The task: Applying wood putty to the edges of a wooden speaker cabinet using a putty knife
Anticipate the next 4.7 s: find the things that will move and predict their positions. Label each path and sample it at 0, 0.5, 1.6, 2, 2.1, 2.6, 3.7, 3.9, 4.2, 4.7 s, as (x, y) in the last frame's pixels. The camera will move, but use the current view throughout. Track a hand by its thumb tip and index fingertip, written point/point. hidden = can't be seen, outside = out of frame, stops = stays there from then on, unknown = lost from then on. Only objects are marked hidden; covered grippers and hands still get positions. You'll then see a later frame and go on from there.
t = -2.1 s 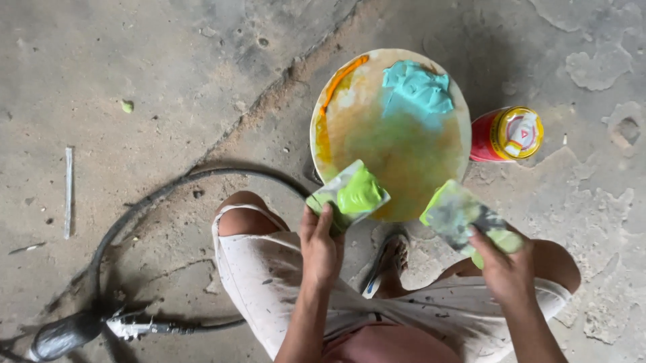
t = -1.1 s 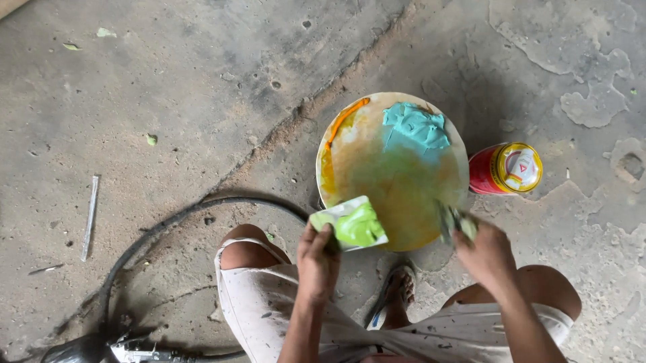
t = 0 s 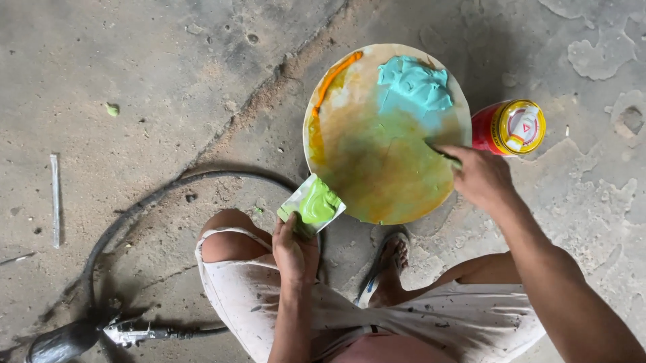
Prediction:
scraper loaded with green putty: (313, 205) (315, 210) (521, 191) hidden hidden hidden hidden hidden hidden hidden
metal putty knife with green grip: (444, 155) (460, 152) outside hidden hidden hidden hidden hidden hidden hidden
left hand: (293, 217)/(290, 208) (297, 219)/(294, 207) (482, 200)/(486, 185) unknown
right hand: (455, 178)/(437, 155) (467, 172)/(460, 157) outside unknown

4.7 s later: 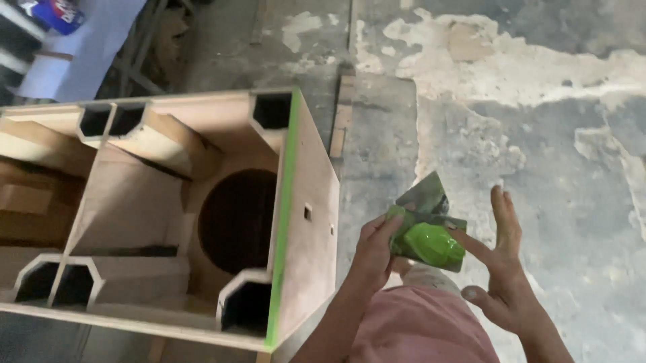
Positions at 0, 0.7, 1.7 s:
scraper loaded with green putty: (428, 240) (324, 4) outside
metal putty knife with green grip: (425, 198) outside outside
left hand: (399, 220)/(408, 214) outside outside
right hand: (463, 299)/(446, 239) outside outside

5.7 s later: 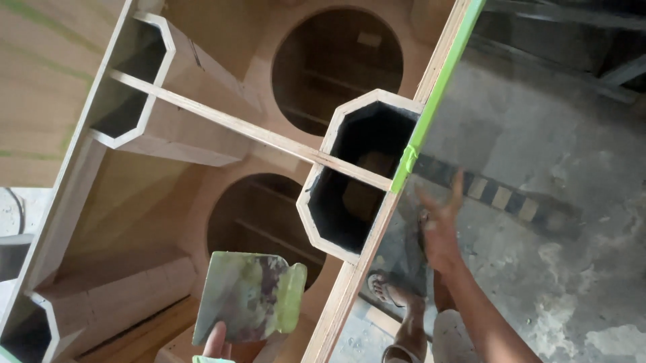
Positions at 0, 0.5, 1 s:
right hand: (431, 220)/(415, 182) (439, 192)/(452, 152) (369, 276)/(365, 251)

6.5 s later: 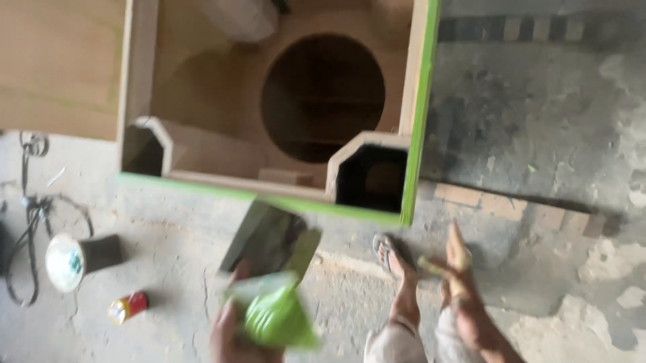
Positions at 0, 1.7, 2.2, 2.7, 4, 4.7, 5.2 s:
scraper loaded with green putty: (273, 313) hidden hidden (249, 100) outside hidden hidden
metal putty knife with green grip: (271, 244) hidden hidden (201, 45) outside hidden hidden
right hand: (457, 301)/(421, 266) outside outside outside outside outside (380, 106)/(433, 100)

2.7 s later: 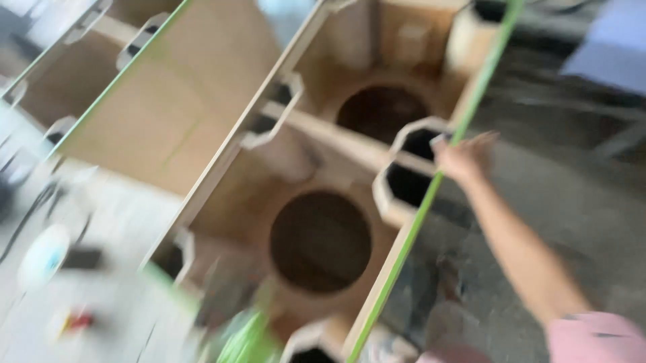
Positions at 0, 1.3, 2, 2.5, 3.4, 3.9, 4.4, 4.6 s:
scraper loaded with green putty: (242, 340) (363, 188) hidden hidden outside outside outside outside
metal putty knife with green grip: (232, 290) (360, 149) hidden hidden outside outside outside outside
left hand: (270, 362)/(255, 333) (343, 174)/(339, 167) unknown
right hand: (441, 141)/(478, 145) (477, 119)/(496, 147) (408, 204)/(444, 208) (335, 329)/(375, 335) outside outside outside outside

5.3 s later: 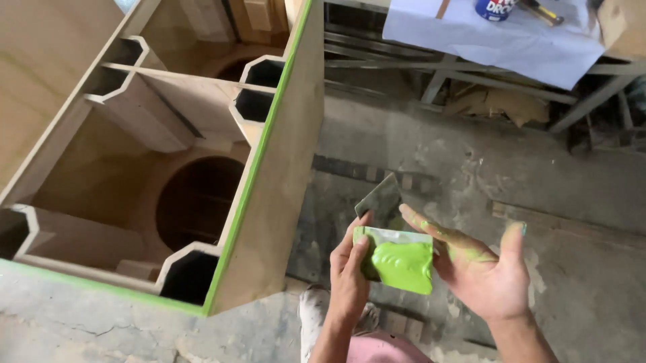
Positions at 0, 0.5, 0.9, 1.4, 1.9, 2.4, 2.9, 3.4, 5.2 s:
scraper loaded with green putty: (397, 259) (377, 123) (346, 66) outside outside (338, 8) (300, 124) (267, 259) hidden
metal putty knife with green grip: (381, 200) (366, 80) (339, 31) outside outside outside (329, 27) (296, 142) (295, 133)
left hand: (364, 240)/(373, 219) (352, 103)/(363, 96) (323, 47)/(336, 47) outside outside outside/(341, 3) (290, 120)/(295, 119) (252, 257)/(246, 252) unknown
right hand: (516, 229)/(423, 228) (448, 82)/(389, 87) (412, 21)/(367, 33) outside outside outside (333, 32)/(331, 33) (298, 145)/(293, 138) (294, 135)/(290, 133)

